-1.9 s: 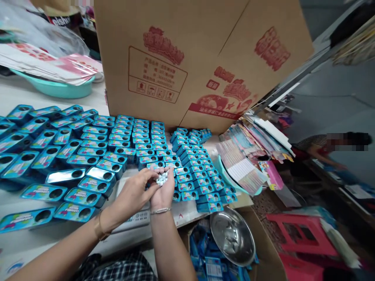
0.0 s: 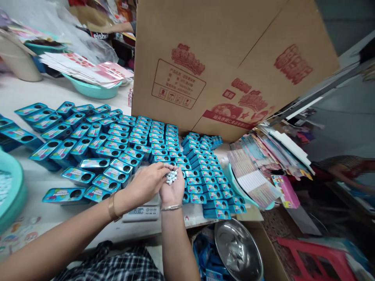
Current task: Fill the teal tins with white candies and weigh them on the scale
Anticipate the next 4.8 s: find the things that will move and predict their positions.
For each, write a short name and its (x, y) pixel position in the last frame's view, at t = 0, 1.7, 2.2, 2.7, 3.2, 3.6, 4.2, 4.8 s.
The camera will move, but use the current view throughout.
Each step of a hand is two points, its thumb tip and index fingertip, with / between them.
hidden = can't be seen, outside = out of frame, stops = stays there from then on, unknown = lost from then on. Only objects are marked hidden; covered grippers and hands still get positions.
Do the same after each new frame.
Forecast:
handful of white candies: (172, 177) (172, 174) (186, 180) (203, 195) (192, 185) (190, 186) (181, 186) (176, 185)
teal tin: hidden outside outside (152, 189) (150, 185) (150, 185) (150, 185) (147, 181)
left hand: (166, 176)/(171, 175) outside outside (141, 195)/(167, 177) (126, 191)/(119, 159) (120, 184)/(146, 168) (138, 181)/(157, 179) (145, 182)/(148, 174)
right hand: (178, 164)/(176, 169) (174, 166)/(180, 167) (185, 173)/(191, 173) (207, 183)/(208, 188) (199, 176)/(198, 180) (194, 174)/(193, 179) (189, 175)/(188, 179) (186, 176)/(183, 179)

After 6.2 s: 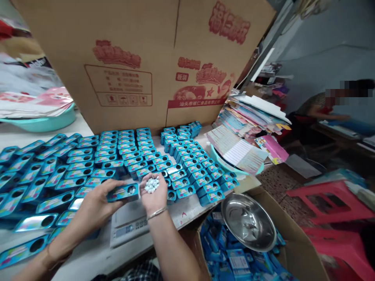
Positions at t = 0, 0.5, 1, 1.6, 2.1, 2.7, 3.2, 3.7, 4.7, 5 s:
handful of white candies: (152, 185) (164, 184) (161, 183) (146, 184) (148, 187) (153, 187) (161, 189) (153, 191) (222, 204) (261, 229)
teal tin: (123, 192) (122, 201) (122, 201) (122, 201) (122, 201) (122, 201) (125, 208) outside hidden hidden
left hand: (128, 197)/(127, 185) (88, 209)/(65, 182) (61, 223)/(56, 203) (130, 195)/(133, 188) (139, 196)/(145, 195) (124, 194)/(127, 194) (115, 219)/(124, 204) outside (176, 210)/(176, 184) (220, 202)/(218, 178)
right hand: (159, 173)/(156, 176) (169, 170)/(168, 175) (165, 169)/(164, 174) (154, 170)/(150, 176) (154, 172)/(150, 179) (158, 173)/(157, 178) (163, 176)/(165, 180) (154, 177)/(157, 181) (229, 190)/(228, 196) (270, 220)/(271, 226)

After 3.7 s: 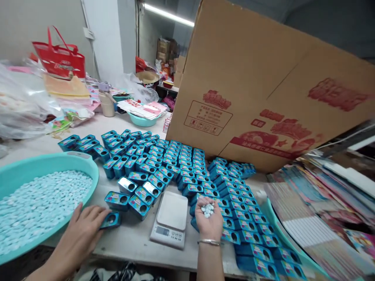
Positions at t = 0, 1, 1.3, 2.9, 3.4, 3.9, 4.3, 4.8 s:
handful of white candies: (207, 210) outside outside (265, 265) (236, 231) (213, 204) (207, 210) (201, 207)
teal tin: (108, 219) hidden hidden (110, 189) stops
teal tin: hidden hidden hidden (179, 198) (179, 198) (179, 198) (182, 200) (193, 195)
teal tin: hidden hidden hidden (133, 218) (123, 219) (109, 221) stops
left hand: (100, 223)/(112, 213) (230, 245)/(240, 219) (273, 278)/(277, 244) (141, 215)/(155, 202) unknown
right hand: (211, 198)/(214, 203) (306, 271)/(301, 278) outside (270, 250)/(273, 259) unknown

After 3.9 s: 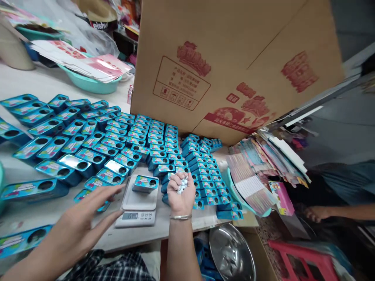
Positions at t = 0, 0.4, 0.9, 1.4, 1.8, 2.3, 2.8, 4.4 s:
handful of white candies: (182, 186) (176, 191) (170, 190) (171, 192) (212, 202) (225, 213) (208, 214) (198, 201)
teal tin: (145, 184) (149, 186) (160, 181) (157, 181) (190, 139) (185, 142) hidden hidden
left hand: (126, 206)/(129, 182) (144, 188)/(149, 179) (156, 184)/(166, 177) (158, 184)/(161, 174) (191, 144)/(191, 133) (189, 147)/(190, 144) (95, 189)/(106, 158) (98, 201)/(88, 169)
right hand: (188, 172)/(187, 177) (186, 181)/(184, 185) (179, 180)/(178, 183) (179, 180)/(179, 184) (219, 193)/(219, 197) (232, 205)/(233, 208) (211, 203)/(215, 205) (203, 189)/(203, 194)

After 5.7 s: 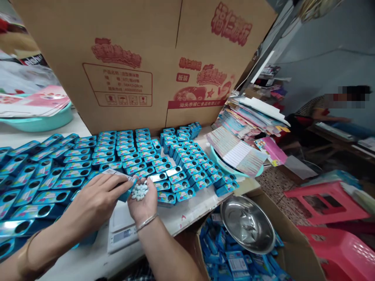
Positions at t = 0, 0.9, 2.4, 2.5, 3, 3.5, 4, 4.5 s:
handful of white candies: (139, 191) (151, 192) (156, 188) (156, 189) (159, 191) (160, 190) (140, 190) (146, 188)
teal tin: (122, 184) (116, 199) (118, 203) (122, 201) (118, 194) (116, 204) hidden hidden
left hand: (117, 193)/(137, 185) (118, 204)/(114, 192) (112, 211)/(117, 192) (112, 212)/(121, 198) (115, 200)/(114, 188) (117, 211)/(111, 189) (124, 199)/(134, 186) (136, 193)/(142, 190)
right hand: (148, 178)/(145, 179) (158, 178)/(156, 182) (162, 174)/(159, 179) (163, 177)/(160, 181) (166, 179)/(164, 183) (166, 177)/(164, 180) (147, 178)/(144, 181) (149, 174)/(147, 178)

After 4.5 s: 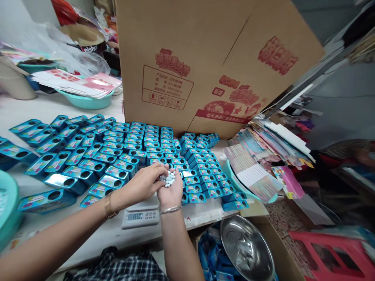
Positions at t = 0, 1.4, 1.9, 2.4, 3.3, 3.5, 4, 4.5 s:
handful of white candies: (170, 179) (180, 183) (173, 187) (170, 183) (179, 185) (183, 185) stops
teal tin: hidden (141, 186) (155, 177) (163, 170) (149, 182) (147, 186) (141, 186) (141, 186)
left hand: (163, 181)/(168, 179) (142, 191)/(144, 172) (145, 180)/(154, 170) (153, 173)/(168, 171) (146, 187)/(145, 176) (143, 191)/(145, 181) (119, 180)/(119, 165) (130, 187)/(132, 172)
right hand: (174, 168)/(173, 171) (185, 175)/(186, 178) (181, 177)/(180, 180) (176, 172)/(176, 175) (186, 177)/(186, 179) stops

